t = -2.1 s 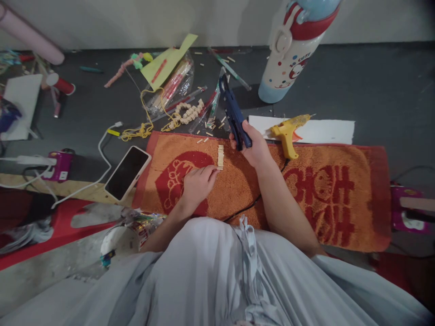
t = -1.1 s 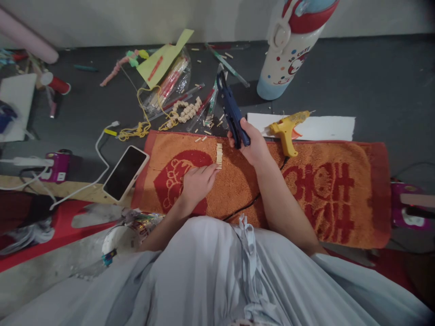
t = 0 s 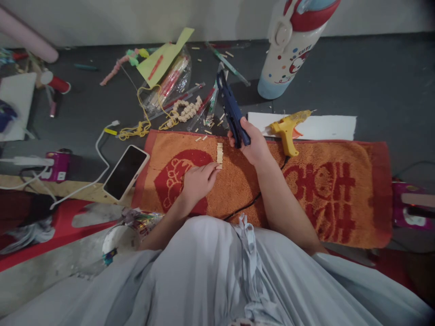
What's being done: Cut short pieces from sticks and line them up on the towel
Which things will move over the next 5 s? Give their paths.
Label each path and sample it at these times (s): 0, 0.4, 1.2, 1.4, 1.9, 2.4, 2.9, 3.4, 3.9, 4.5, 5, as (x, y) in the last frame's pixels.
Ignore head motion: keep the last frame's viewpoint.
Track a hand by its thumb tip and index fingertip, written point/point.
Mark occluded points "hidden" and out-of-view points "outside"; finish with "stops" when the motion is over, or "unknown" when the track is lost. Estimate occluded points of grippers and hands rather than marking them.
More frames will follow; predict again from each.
left hand: (218, 171)/(218, 166) (217, 170)/(218, 165) (216, 171)/(215, 170) (214, 170)/(212, 165) (214, 163)/(214, 161) (217, 158)/(217, 156) (212, 154)/(218, 151) (211, 155)/(223, 154) (210, 153)/(221, 155) (211, 154)/(221, 154) (206, 172)/(217, 171)

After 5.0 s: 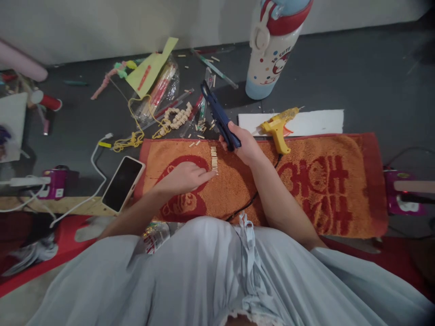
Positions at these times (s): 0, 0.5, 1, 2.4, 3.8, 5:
left hand: (202, 177)/(213, 175) (204, 180)/(216, 177) (203, 181)/(215, 176) (208, 151)/(213, 147) (211, 152)/(214, 148) (206, 145)/(208, 151)

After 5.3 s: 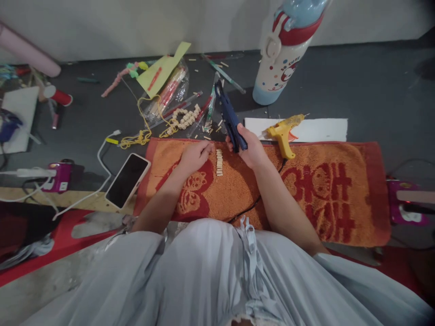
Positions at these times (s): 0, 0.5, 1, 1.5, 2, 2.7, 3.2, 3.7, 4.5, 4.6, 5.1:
left hand: (212, 145)/(211, 154) (212, 147)/(212, 154) (213, 147)/(214, 152) (213, 148)/(214, 151) (217, 157)/(217, 159) (211, 154)/(213, 152) (209, 154)/(213, 153) (205, 155)/(211, 151) (202, 161)/(206, 166) (197, 158)/(202, 162) (195, 147)/(198, 145)

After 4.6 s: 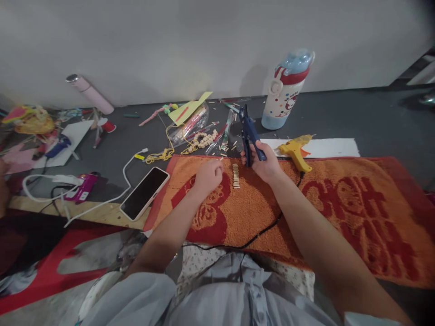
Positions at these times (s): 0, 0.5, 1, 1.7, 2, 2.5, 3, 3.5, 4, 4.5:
dark blue cutting pliers: (249, 133) (250, 134) (250, 133) (236, 142) (220, 158) (214, 161) (221, 153) (240, 138) (237, 137) (234, 141)
short wooden stick piece: hidden hidden (219, 157) (210, 150) (196, 144) (191, 144) (191, 144) (213, 161) (211, 151) (205, 148)
left hand: (215, 169)/(220, 174) (214, 160)/(216, 159) (223, 160)/(222, 161) (211, 149)/(210, 150) (198, 146)/(195, 145) (194, 145)/(191, 145) (193, 145)/(194, 144) (215, 163)/(215, 161) (211, 151)/(212, 155) (206, 149)/(206, 154)
right hand: (257, 141)/(249, 148) (258, 140)/(250, 149) (258, 140)/(250, 148) (240, 158)/(237, 159) (228, 177)/(222, 160) (226, 182)/(217, 163) (233, 171)/(228, 173) (248, 151)/(241, 158) (245, 153)/(240, 159) (241, 156)/(237, 162)

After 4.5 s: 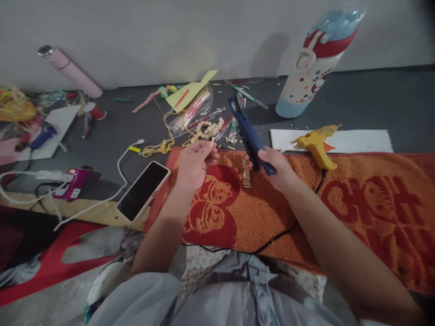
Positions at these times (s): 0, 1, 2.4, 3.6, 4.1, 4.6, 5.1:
dark blue cutting pliers: (248, 132) (248, 134) (251, 133) (258, 128) stops
short wooden stick piece: (213, 141) (224, 156) (230, 154) (249, 190) stops
left hand: (214, 142)/(214, 148) (217, 163)/(226, 161) (233, 157)/(230, 157) (246, 190)/(242, 191) (247, 188)/(237, 189) stops
right hand: (258, 152)/(251, 158) (257, 152)/(250, 159) (257, 151)/(255, 159) (264, 145)/(261, 157) stops

